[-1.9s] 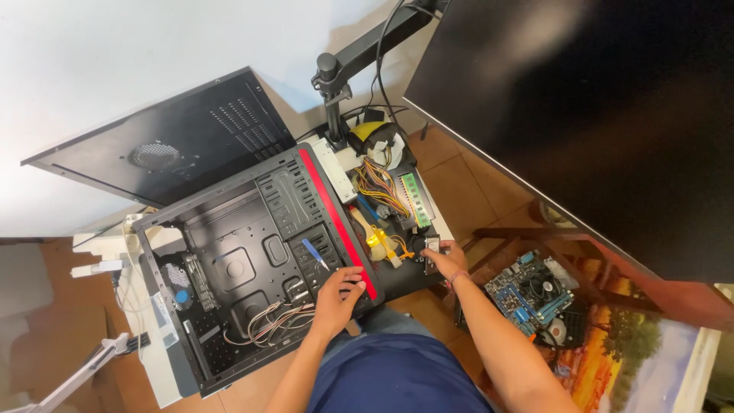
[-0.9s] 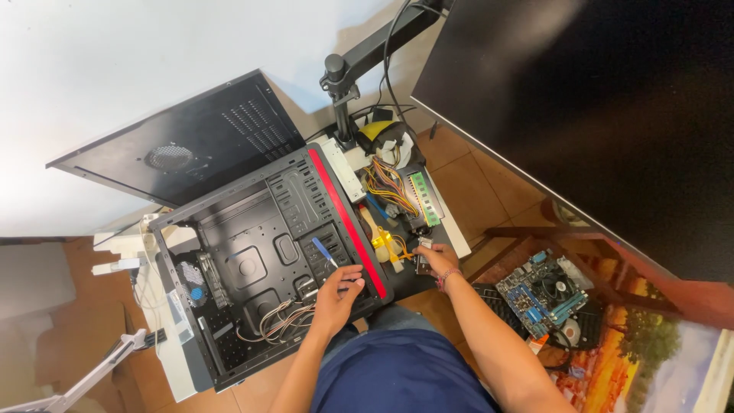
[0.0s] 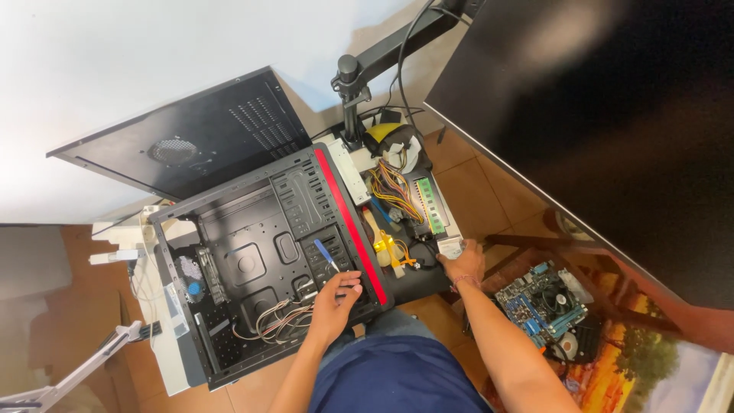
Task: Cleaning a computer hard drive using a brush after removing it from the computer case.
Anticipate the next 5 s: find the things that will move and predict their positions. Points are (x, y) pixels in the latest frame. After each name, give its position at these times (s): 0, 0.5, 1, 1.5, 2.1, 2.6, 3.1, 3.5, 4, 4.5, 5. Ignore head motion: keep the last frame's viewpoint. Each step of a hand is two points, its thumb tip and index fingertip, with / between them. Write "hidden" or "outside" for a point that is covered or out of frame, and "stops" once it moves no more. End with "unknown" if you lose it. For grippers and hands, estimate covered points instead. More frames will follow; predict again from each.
blue-handled screwdriver: (326, 255) (326, 255) (326, 255) (326, 255) (324, 257) (318, 256) (323, 272) (319, 272) (331, 269) (344, 275) (351, 268)
bundle of thin case wires: (283, 320) (283, 320) (283, 320) (283, 320) (288, 324) (282, 323) (292, 313) (304, 315) (287, 311) (267, 326) (267, 326)
left hand: (359, 288)/(358, 276) (356, 290)/(356, 277) (340, 289)/(338, 279) (293, 300)/(290, 292) (269, 333)/(267, 321) (279, 338)/(278, 336) (312, 322)/(316, 299) (287, 322)/(279, 297) (292, 317)/(290, 305) (311, 310)/(296, 284) (307, 303)/(297, 290)
right hand: (439, 256)/(465, 242) (439, 257)/(460, 237) (441, 259)/(461, 239) (429, 260)/(439, 269) (320, 264)/(324, 245) (320, 263)/(322, 249) (321, 279)/(328, 264) (320, 280)/(327, 264) (329, 276)/(336, 260) (344, 276)/(351, 260) (349, 269)/(350, 264)

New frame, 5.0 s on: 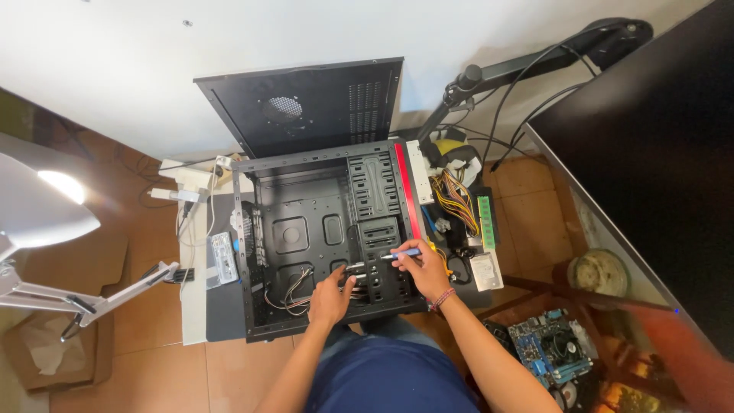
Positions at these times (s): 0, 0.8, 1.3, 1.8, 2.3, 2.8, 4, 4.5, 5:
blue-handled screwdriver: (403, 254) (412, 254) (391, 270) (381, 271) (374, 270) (370, 270) (359, 264) (340, 257) (342, 259)
right hand: (401, 254)/(402, 250) (407, 250)/(405, 249) (389, 269)/(392, 263) (387, 272)/(391, 268) (388, 269)/(392, 266) (387, 270)/(392, 267) (384, 273)/(384, 274) (362, 266)/(370, 264) (375, 269)/(374, 264)

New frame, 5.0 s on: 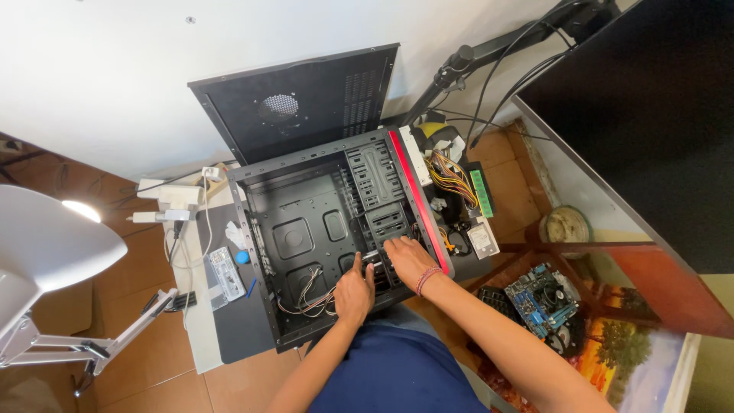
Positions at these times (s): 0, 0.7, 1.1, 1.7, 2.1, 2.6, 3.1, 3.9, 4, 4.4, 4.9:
blue-handled screwdriver: (391, 247) (403, 259) (403, 256) (408, 255) (413, 251) (385, 263) (385, 263) (366, 221) (368, 215) (356, 223) (331, 247)
left hand: (370, 265)/(357, 252) (372, 266)/(360, 253) (371, 267)/(359, 254) (372, 266)/(359, 255) (372, 266)/(360, 254) (372, 264)/(360, 252) (338, 266)/(339, 259) (353, 271)/(340, 274) (358, 273)/(339, 272) (346, 265)/(336, 266) (325, 261)/(325, 262)
right hand: (394, 256)/(392, 252) (395, 258)/(402, 249) (388, 255)/(393, 252) (398, 257)/(400, 248) (402, 249)/(403, 243) (404, 259)/(399, 252) (398, 271)/(396, 258) (397, 263)/(399, 256) (398, 262)/(400, 257) (399, 263)/(402, 257) (398, 269)/(401, 262)

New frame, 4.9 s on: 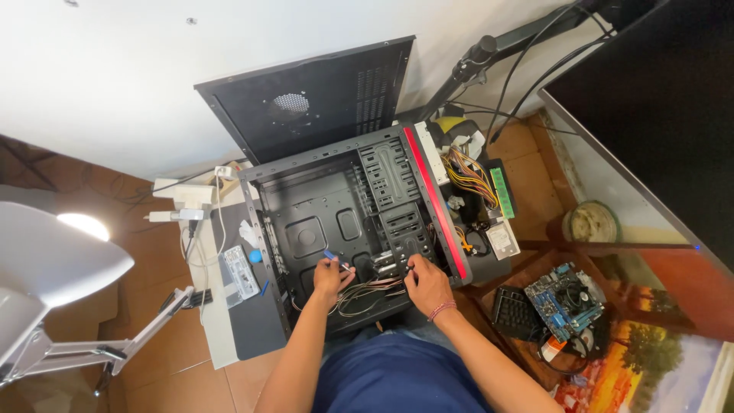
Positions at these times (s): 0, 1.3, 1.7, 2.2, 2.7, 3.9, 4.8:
blue-handled screwdriver: (336, 259) (452, 284) (453, 278) (457, 280) (443, 295) (385, 307) (382, 303)
left hand: (336, 258)/(336, 259) (388, 286)/(367, 257) (387, 284)/(367, 256) (385, 285)/(368, 256) stops
right hand: (410, 271)/(412, 264) (426, 252)/(426, 251) (424, 252)/(425, 249) (423, 253)/(425, 251) (411, 257)/(411, 251) stops

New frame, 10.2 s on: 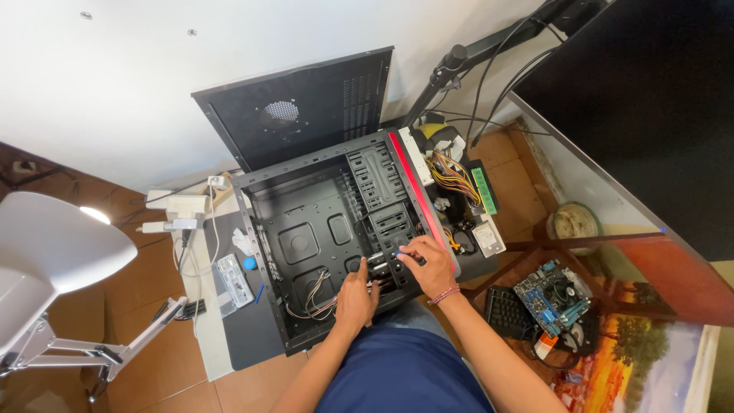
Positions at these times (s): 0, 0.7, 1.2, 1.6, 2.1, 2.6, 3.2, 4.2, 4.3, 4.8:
left hand: (375, 283)/(361, 259) (374, 284)/(360, 259) (374, 282)/(360, 258) (374, 283)/(360, 258) (374, 282)/(361, 258) (373, 282)/(361, 258) (374, 281)/(361, 258) (374, 264)/(355, 255) stops
right hand: (400, 257)/(403, 246) (405, 257)/(401, 248) (399, 255)/(405, 245) (402, 255)/(404, 248) (401, 256)/(403, 245) (397, 255)/(398, 247) (399, 253)/(397, 245) (400, 257)/(407, 259) (402, 249)/(411, 264) (392, 256)/(399, 254)

